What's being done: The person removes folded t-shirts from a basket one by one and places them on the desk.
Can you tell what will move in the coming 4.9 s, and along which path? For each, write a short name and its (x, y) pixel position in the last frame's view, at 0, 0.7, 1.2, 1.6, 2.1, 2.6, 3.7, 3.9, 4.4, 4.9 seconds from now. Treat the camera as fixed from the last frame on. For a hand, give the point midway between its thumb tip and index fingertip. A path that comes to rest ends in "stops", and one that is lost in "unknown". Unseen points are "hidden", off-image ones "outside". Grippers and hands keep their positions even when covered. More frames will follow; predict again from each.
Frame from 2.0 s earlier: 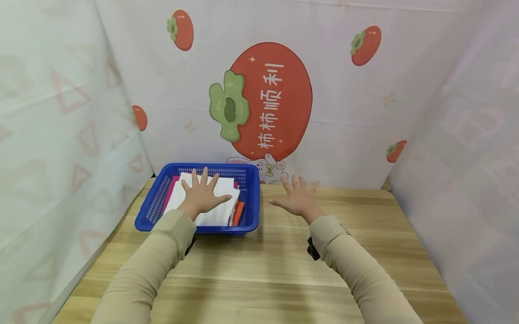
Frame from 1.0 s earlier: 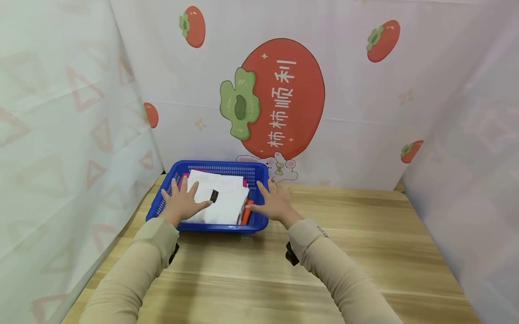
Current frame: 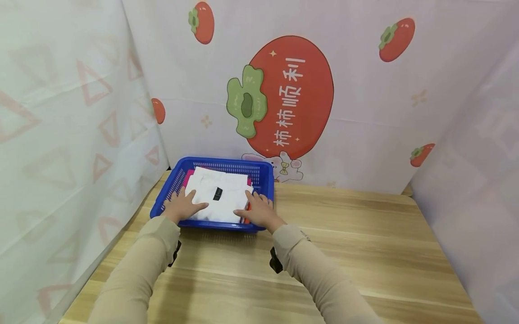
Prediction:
left hand: (199, 197) (196, 200) (190, 199) (187, 199) (187, 197) (188, 198) (193, 194) (191, 194) (191, 191) (195, 185)

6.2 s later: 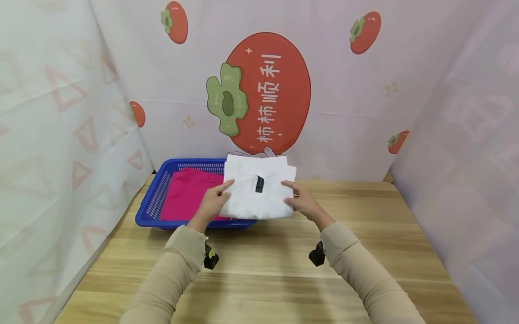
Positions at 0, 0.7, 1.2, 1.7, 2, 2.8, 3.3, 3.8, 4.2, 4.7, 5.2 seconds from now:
folded white t-shirt with black label: (259, 186) (284, 189) (297, 197) (301, 205) (302, 209) (301, 214) stops
left hand: (232, 187) (259, 189) (273, 194) (278, 198) (278, 204) (275, 215) (274, 216) (278, 217) (279, 213) (284, 213) (275, 204)
right hand: (283, 192) (310, 195) (322, 203) (325, 209) (325, 213) (326, 219) (326, 220) (329, 222) (333, 221) (328, 217) (307, 213)

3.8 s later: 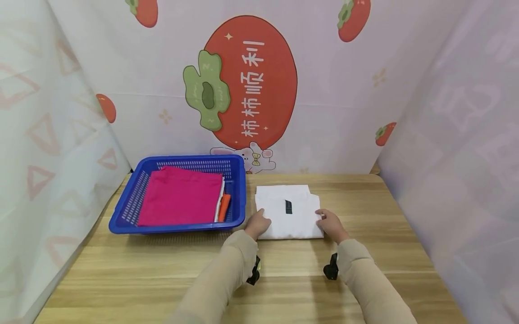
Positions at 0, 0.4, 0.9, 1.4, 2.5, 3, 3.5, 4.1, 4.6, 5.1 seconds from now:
left hand: (266, 215) (266, 211) (271, 212) (261, 204) (214, 207) (198, 207) (182, 204) (167, 201) (157, 201) (153, 205)
right hand: (318, 218) (322, 217) (316, 213) (295, 211) (264, 207) (248, 206) (236, 204) (225, 198) (211, 205) (206, 210)

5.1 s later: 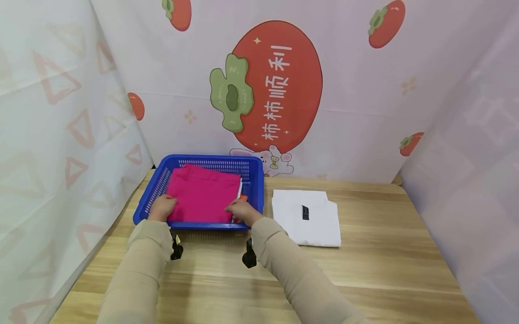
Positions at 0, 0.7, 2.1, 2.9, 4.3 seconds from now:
right hand: (225, 210) (225, 202) (224, 210) (225, 201) (226, 197)

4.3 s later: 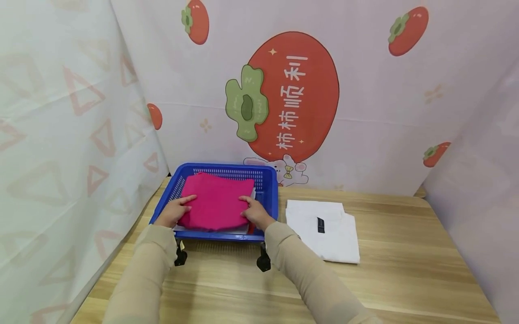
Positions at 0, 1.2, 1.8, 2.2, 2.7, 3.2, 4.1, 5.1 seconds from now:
folded pink t-shirt: (217, 202) (230, 196) (253, 200) (272, 204) (302, 211) (327, 221) (371, 230) (403, 240)
left hand: (192, 203) (203, 195) (226, 197) (245, 202) (273, 207) (300, 214) (345, 222) (380, 233)
right hand: (239, 207) (258, 201) (283, 204) (302, 210) (333, 220) (359, 231) (405, 244) (440, 255)

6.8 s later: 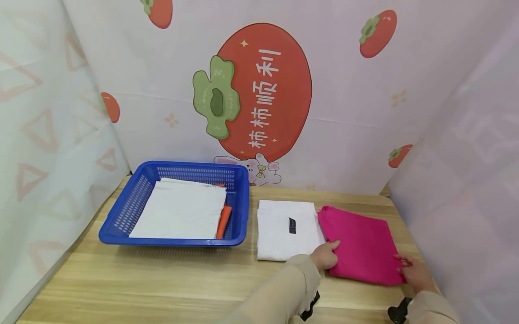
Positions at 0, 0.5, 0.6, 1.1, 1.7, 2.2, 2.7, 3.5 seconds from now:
left hand: (339, 251) (333, 253) (332, 255) (310, 241) (287, 230) (271, 231) (245, 229) (203, 223)
right hand: (402, 267) (404, 269) (405, 269) (385, 254) (335, 242) (305, 242) (288, 242) (263, 235)

